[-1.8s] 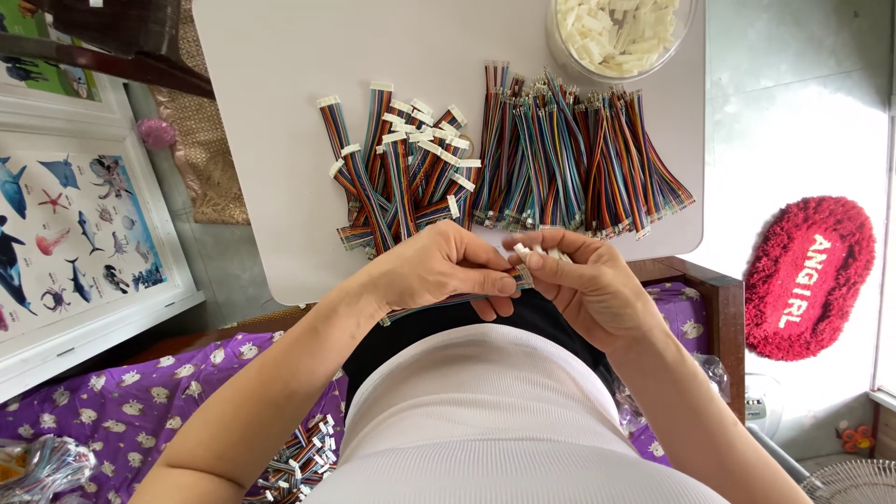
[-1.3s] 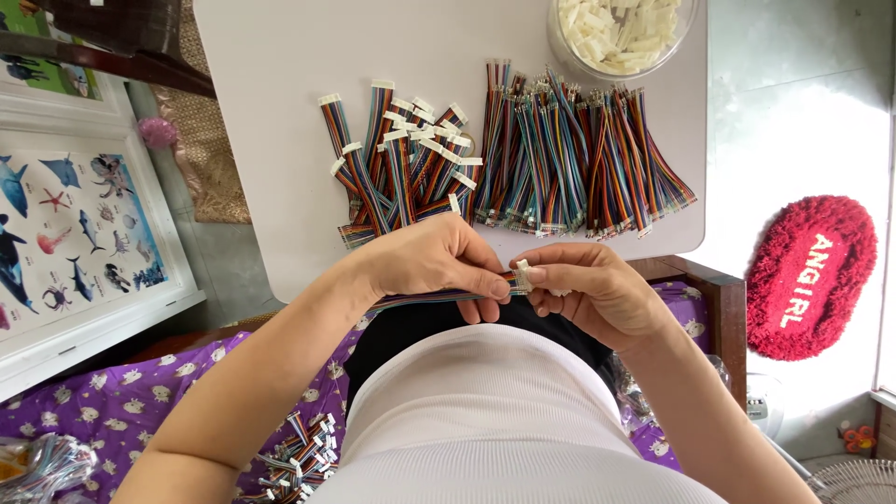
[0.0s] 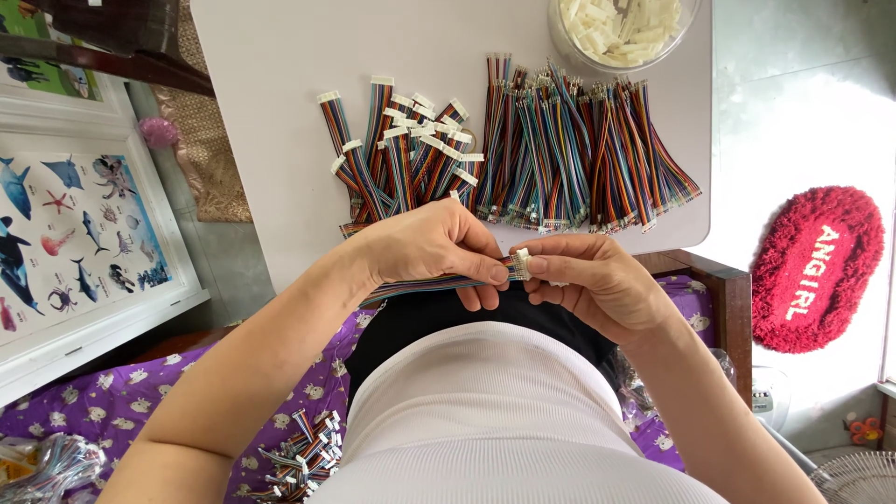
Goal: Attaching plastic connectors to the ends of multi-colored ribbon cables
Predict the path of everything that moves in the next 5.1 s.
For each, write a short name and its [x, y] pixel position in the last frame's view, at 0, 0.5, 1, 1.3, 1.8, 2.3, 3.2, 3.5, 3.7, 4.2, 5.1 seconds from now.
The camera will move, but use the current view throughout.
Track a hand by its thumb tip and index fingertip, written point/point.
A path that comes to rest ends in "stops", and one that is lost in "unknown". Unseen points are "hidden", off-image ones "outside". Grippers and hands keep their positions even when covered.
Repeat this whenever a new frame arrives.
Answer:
multi-colored ribbon cable: [442, 284] [442, 282] [447, 282] [441, 286] [444, 281] [445, 282] [528, 285] [538, 281] [541, 262] [504, 265] [507, 246]
white plastic connector: [522, 262] [522, 263] [523, 260] [516, 268] [519, 253] [511, 254] [586, 239] [594, 235] [595, 226] [562, 237] [560, 214]
left hand: [509, 282]/[514, 283] [509, 281]/[515, 275] [518, 276]/[520, 278] [506, 278]/[506, 289] [509, 261]/[509, 283] [506, 270]/[491, 292] [584, 244]/[575, 260] [594, 237]/[581, 260] [587, 221]/[577, 238] [550, 223]/[536, 244] [534, 242]/[529, 237]
right hand: [537, 266]/[521, 254] [535, 263]/[523, 251] [527, 262]/[525, 249] [517, 273]/[519, 259] [522, 256]/[520, 244] [514, 257]/[512, 248] [596, 242]/[586, 233] [607, 238]/[593, 230] [609, 232]/[596, 222] [571, 240]/[561, 233] [576, 205]/[565, 204]

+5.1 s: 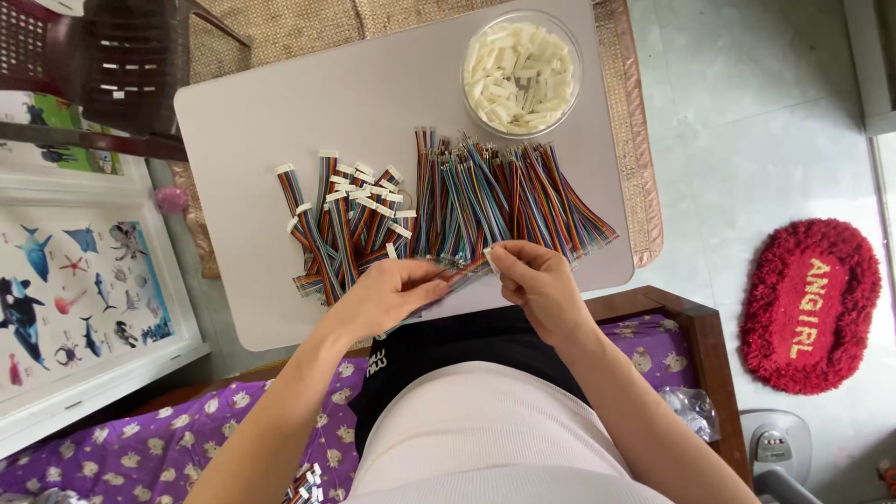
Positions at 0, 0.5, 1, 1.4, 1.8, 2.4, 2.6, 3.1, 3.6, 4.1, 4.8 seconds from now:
multi-colored ribbon cable: [435, 291] [353, 212] stops
multi-colored ribbon cable: hidden hidden [578, 196] [579, 195] [524, 190] [486, 218] [490, 220] [454, 291] stops
white plastic connector: [490, 259] [329, 160] stops
left hand: [449, 287]/[454, 282] [359, 243]/[345, 228] [463, 227]/[467, 217] [511, 241]/[518, 243] [543, 258]/[545, 258] [494, 206]/[502, 198] [506, 226]/[514, 224] [510, 247]/[509, 250] [497, 244]/[503, 248] [495, 256]/[499, 256] [490, 250]/[495, 254]
right hand: [495, 251]/[489, 250] [565, 239]/[589, 236] [575, 243]/[609, 245] [589, 246]/[593, 255] [538, 272]/[538, 284] [511, 294]/[510, 307] [515, 291]/[509, 301] [516, 218]/[505, 237] [509, 219]/[498, 250] [502, 228]/[492, 248] [506, 228]/[490, 249]

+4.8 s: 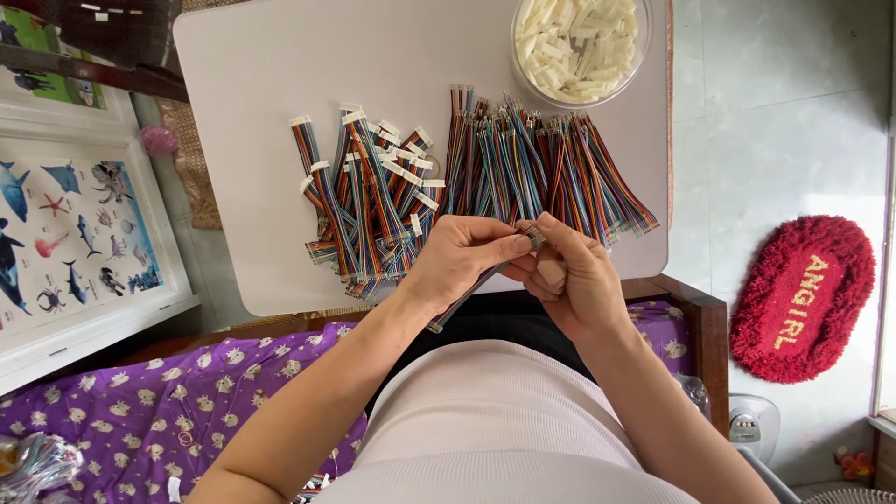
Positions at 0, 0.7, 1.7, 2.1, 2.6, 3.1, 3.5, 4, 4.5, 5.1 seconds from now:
multi-colored ribbon cable: [479, 280] [458, 274] [454, 285] [463, 279] stops
white plastic connector: hidden [539, 239] [529, 262] [538, 261] [540, 259] [539, 263] [536, 267] stops
left hand: [531, 241]/[534, 245] [508, 246]/[515, 245] [526, 279]/[532, 276] [527, 279]/[524, 279] [527, 279]/[524, 278] [527, 279]/[523, 282] [522, 281]/[520, 282] [521, 279]/[525, 278] [525, 279]/[523, 279] [514, 278]/[515, 288]
right hand: [545, 217]/[526, 238] [540, 252]/[536, 212] [535, 271]/[526, 254] [548, 264]/[531, 250] [551, 261]/[533, 249] [550, 263]/[532, 251] [547, 266]/[531, 254] [547, 269]/[531, 254] [532, 268]/[530, 254] [528, 273]/[524, 259]

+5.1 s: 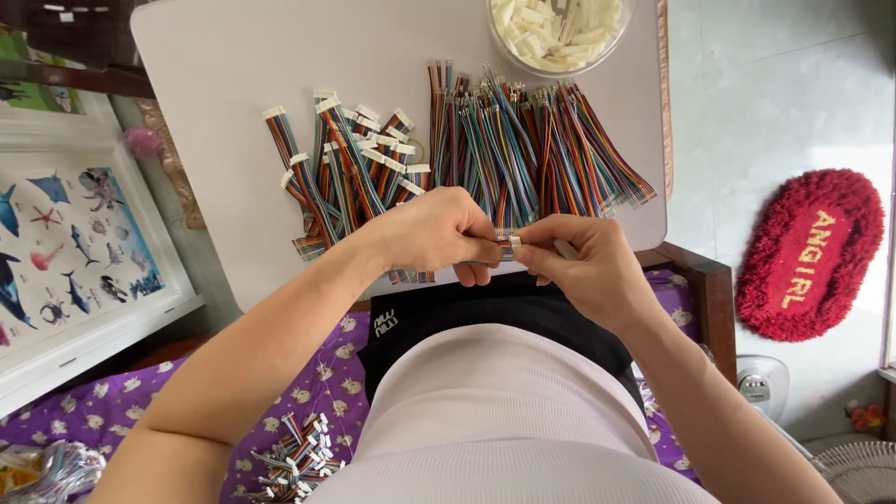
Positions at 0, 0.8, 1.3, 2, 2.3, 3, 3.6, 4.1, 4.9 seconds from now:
multi-colored ribbon cable: [442, 262] [439, 258] [451, 253] [369, 213] stops
multi-colored ribbon cable: hidden hidden hidden [610, 145] [575, 164] [527, 182] [506, 244] [494, 275] [486, 275]
white plastic connector: [515, 246] [507, 241] [512, 228] [417, 175] [373, 150] stops
left hand: [502, 257]/[504, 267] [500, 244]/[502, 262] [506, 239]/[494, 260] [437, 175]/[439, 155] [588, 215]/[608, 201] [560, 214]/[564, 209] [557, 193]/[562, 198] [553, 249]/[558, 249] [528, 245]/[528, 250]
right hand: [517, 251]/[512, 237] [507, 246]/[508, 232] [516, 231]/[512, 220] [639, 199]/[645, 202] [602, 229]/[595, 242] [536, 259]/[529, 269] [560, 238]/[545, 261] [560, 210]/[547, 232] [564, 226]/[534, 243]

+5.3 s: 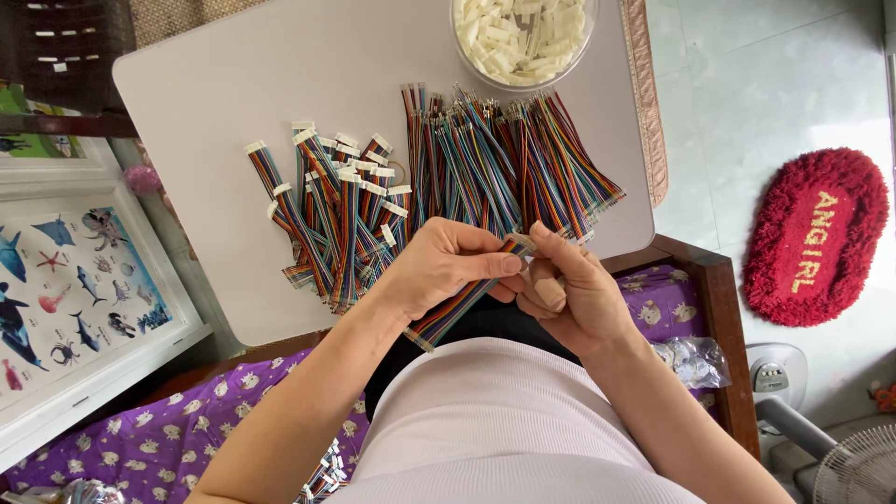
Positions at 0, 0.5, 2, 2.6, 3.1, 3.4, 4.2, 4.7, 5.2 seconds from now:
multi-colored ribbon cable: [468, 293] [433, 275] [457, 297] [427, 308] [426, 306] [426, 303] [435, 314] [440, 305] [438, 299]
left hand: [520, 265]/[519, 267] [471, 245]/[474, 248] [513, 291]/[518, 284] [486, 304]/[489, 304] [484, 303]/[492, 297] [485, 298]/[490, 297] [495, 307]/[499, 305] [497, 303]/[499, 306] [499, 281]/[476, 297]
right hand: [543, 234]/[523, 261] [533, 232]/[519, 224] [532, 268]/[512, 263] [518, 287]/[502, 275] [517, 284]/[504, 273] [507, 283]/[499, 268] [505, 297]/[504, 285] [505, 299]/[501, 286] [504, 279]/[504, 268]

